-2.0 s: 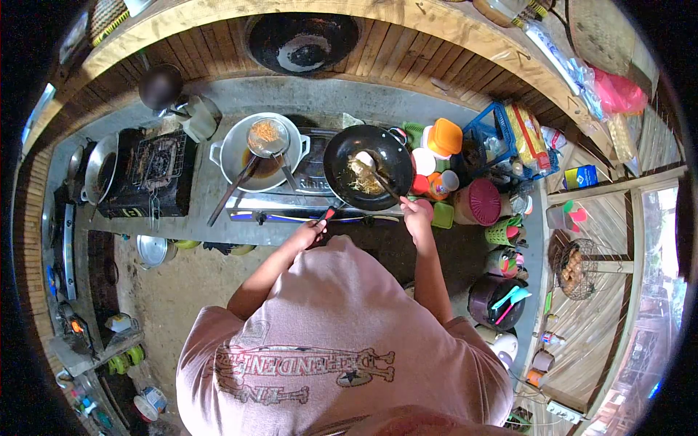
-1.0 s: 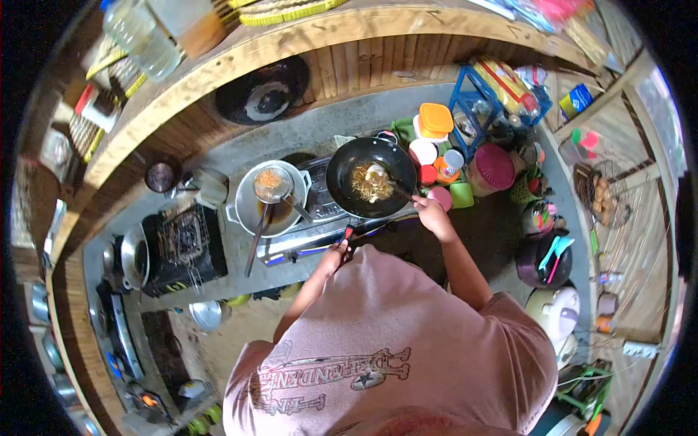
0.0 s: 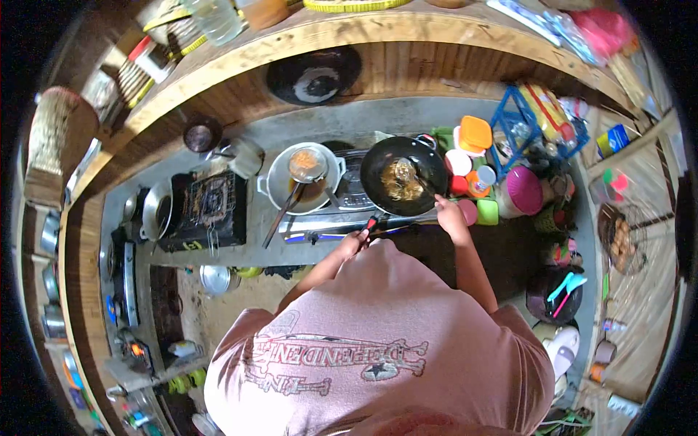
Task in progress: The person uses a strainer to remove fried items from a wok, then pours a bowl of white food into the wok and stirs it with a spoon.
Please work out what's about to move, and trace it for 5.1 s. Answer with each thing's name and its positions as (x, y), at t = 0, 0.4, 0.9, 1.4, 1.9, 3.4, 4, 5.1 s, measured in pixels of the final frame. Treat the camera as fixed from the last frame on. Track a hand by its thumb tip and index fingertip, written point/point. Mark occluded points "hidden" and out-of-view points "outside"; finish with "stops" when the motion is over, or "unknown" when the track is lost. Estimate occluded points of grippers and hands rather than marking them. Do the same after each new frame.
metal ladle with wooden handle: (419, 180) (438, 177) (449, 170) (450, 169) (447, 170) (424, 178) (423, 171) (432, 160)
left hand: (367, 225)/(369, 237) (373, 230)/(373, 242) (383, 231)/(385, 241) stops
right hand: (440, 200)/(439, 193) (451, 200)/(451, 191) (462, 195)/(460, 185) (466, 194)/(463, 184) (463, 195)/(461, 185) (457, 201)/(453, 192) (459, 198)/(455, 187) (466, 191)/(462, 180)

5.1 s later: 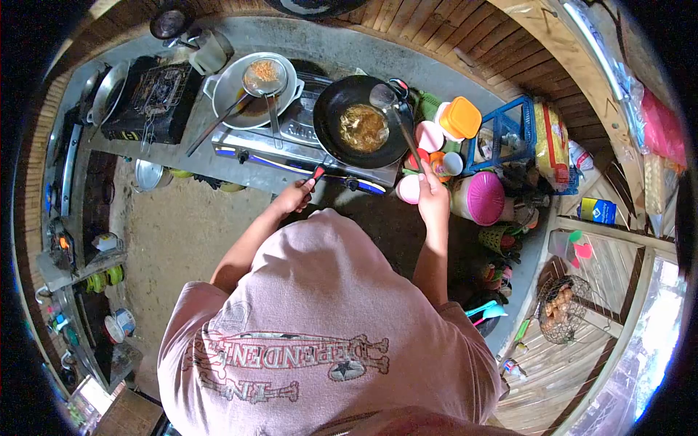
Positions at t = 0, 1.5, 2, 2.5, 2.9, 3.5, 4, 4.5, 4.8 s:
metal ladle with wooden handle: (399, 122) (378, 154) (390, 129) (384, 146) (389, 151) (376, 150) (331, 129) (332, 137) (358, 144)
left hand: (313, 177)/(312, 190) (310, 175)/(308, 188) (299, 164)/(294, 177) (296, 160)/(290, 172) (296, 158)/(292, 169) (300, 157)/(294, 168) (303, 160)/(298, 169) stops
right hand: (423, 173)/(424, 160) (400, 187)/(398, 173) (408, 160)/(409, 155) (385, 184)/(392, 180) (377, 186)/(387, 183) (373, 181)/(383, 172) (338, 177)/(340, 157) (340, 182)/(341, 166) (356, 181)/(362, 168)

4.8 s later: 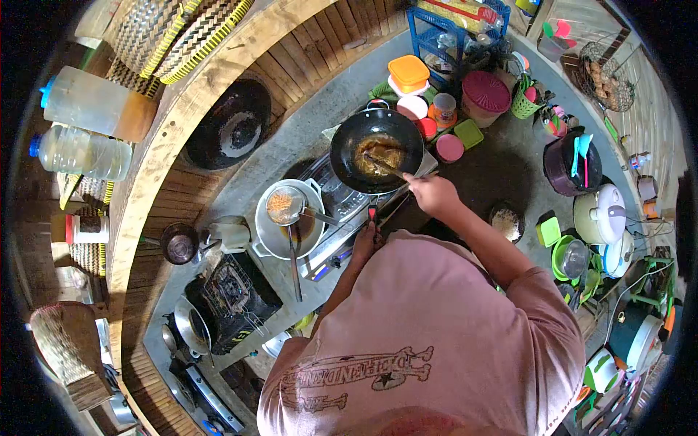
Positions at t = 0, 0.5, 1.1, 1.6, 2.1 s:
metal ladle with wooden handle: (387, 168) (380, 170) (373, 173) (365, 174) (408, 132)
right hand: (415, 188)/(407, 177) (409, 183)/(408, 178) (400, 188)/(399, 182) (392, 186)/(389, 180) (432, 155)/(427, 143)

